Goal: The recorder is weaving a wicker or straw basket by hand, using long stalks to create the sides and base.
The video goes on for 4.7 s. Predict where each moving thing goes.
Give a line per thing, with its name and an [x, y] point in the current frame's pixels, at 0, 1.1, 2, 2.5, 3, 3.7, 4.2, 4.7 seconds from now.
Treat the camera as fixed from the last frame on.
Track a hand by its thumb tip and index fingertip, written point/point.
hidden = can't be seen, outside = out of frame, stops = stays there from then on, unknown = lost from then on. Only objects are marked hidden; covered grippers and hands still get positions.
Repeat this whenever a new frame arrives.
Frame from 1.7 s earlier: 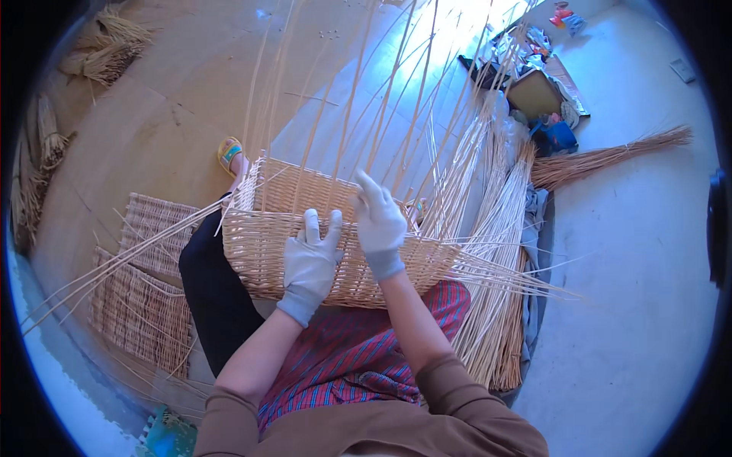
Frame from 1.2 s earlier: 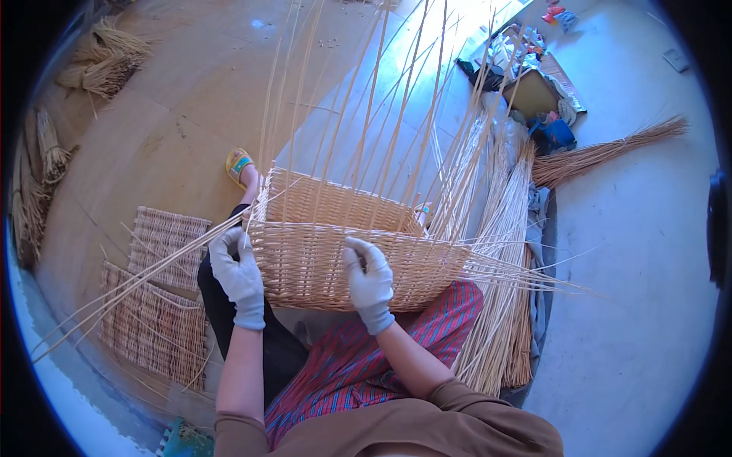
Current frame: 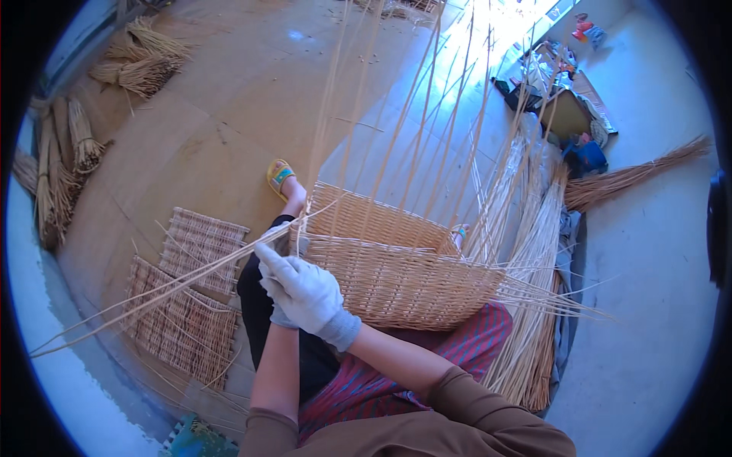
woven wicker basket: [389, 265] [392, 265] [402, 265] [405, 266] [397, 266] [395, 266] [409, 267] [401, 265]
left hand: [300, 240]/[286, 228] [306, 233]/[294, 222] [366, 267]/[369, 233] [411, 277]/[417, 253] [298, 246]/[286, 229] [295, 246]/[285, 226] [306, 249]/[314, 231] [320, 239]/[337, 213]
right hand: [271, 282]/[262, 252] [364, 239]/[364, 240] [404, 196]/[424, 168] [432, 212]/[443, 190] [306, 178]/[329, 190] [366, 232]/[362, 215] [370, 256]/[372, 243] [365, 182]/[370, 177]

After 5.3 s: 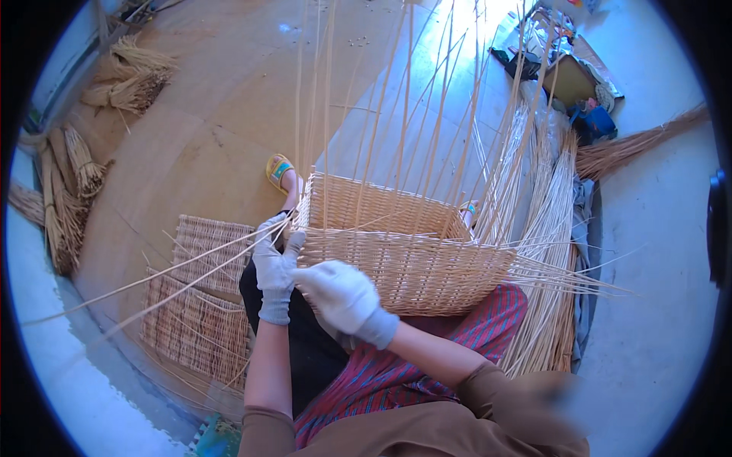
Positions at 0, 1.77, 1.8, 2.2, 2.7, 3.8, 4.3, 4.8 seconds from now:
left hand: [299, 235]/[283, 221] [299, 246]/[291, 238] [305, 248]/[301, 240] [367, 213]/[362, 217] [395, 241]/[408, 207] [394, 257]/[393, 247] [305, 237]/[293, 219] [308, 236]/[298, 220]
right hand: [310, 285]/[299, 260] [323, 212]/[329, 216] [325, 212]/[330, 213] [408, 217]/[434, 196] [451, 233]/[451, 227] [462, 274]/[461, 260] [278, 285]/[277, 238] [307, 264]/[300, 252]

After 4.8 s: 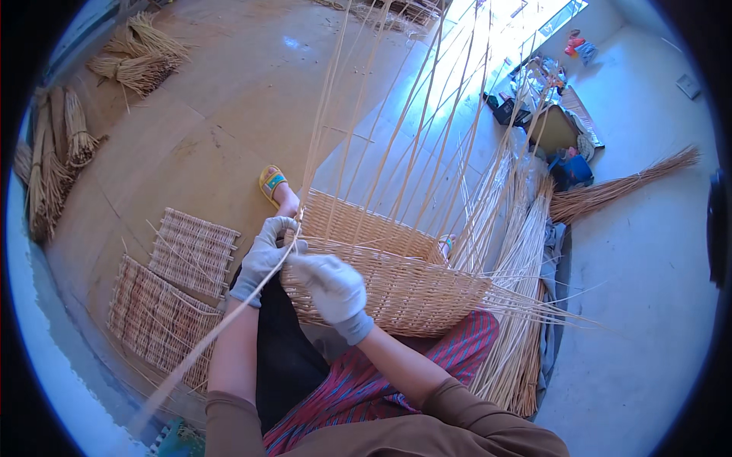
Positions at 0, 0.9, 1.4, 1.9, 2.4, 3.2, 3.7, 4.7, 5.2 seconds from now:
woven wicker basket: [380, 268] [377, 269] [371, 281] [374, 272] stops
thin loose wicker stalk: hidden hidden hidden [184, 404] [184, 404] [169, 411] [403, 341] [452, 270] [449, 269]
left hand: [304, 245]/[296, 228] [311, 247]/[297, 222] [309, 241]/[299, 218] [245, 360]/[242, 359] [256, 419]/[256, 416] [216, 403]/[214, 402] [271, 338]/[271, 336] [335, 286]/[338, 270] [330, 278]/[336, 236]
right hand: [308, 269]/[303, 255] [316, 230]/[319, 223] [312, 215]/[318, 210] [352, 341]/[331, 311] [284, 419]/[271, 412] [284, 415]/[273, 407] [318, 334]/[312, 324] [387, 245]/[382, 240] [374, 226]/[373, 227]

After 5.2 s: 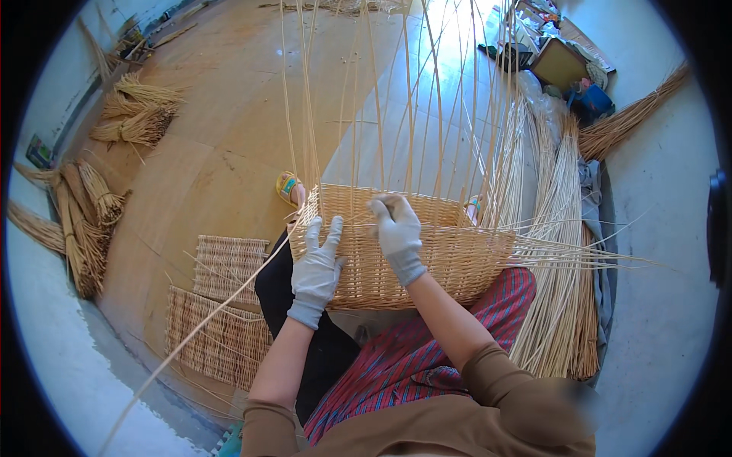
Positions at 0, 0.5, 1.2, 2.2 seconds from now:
thin loose wicker stalk: [446, 226] [458, 229] [472, 228] [503, 226]
left hand: [344, 260]/[338, 219] [350, 254]/[342, 216] [388, 255]/[384, 215] [470, 253]/[479, 223]
right hand: [372, 201]/[373, 202] [408, 205]/[409, 197] [408, 185]/[415, 168] [497, 202]/[509, 176]

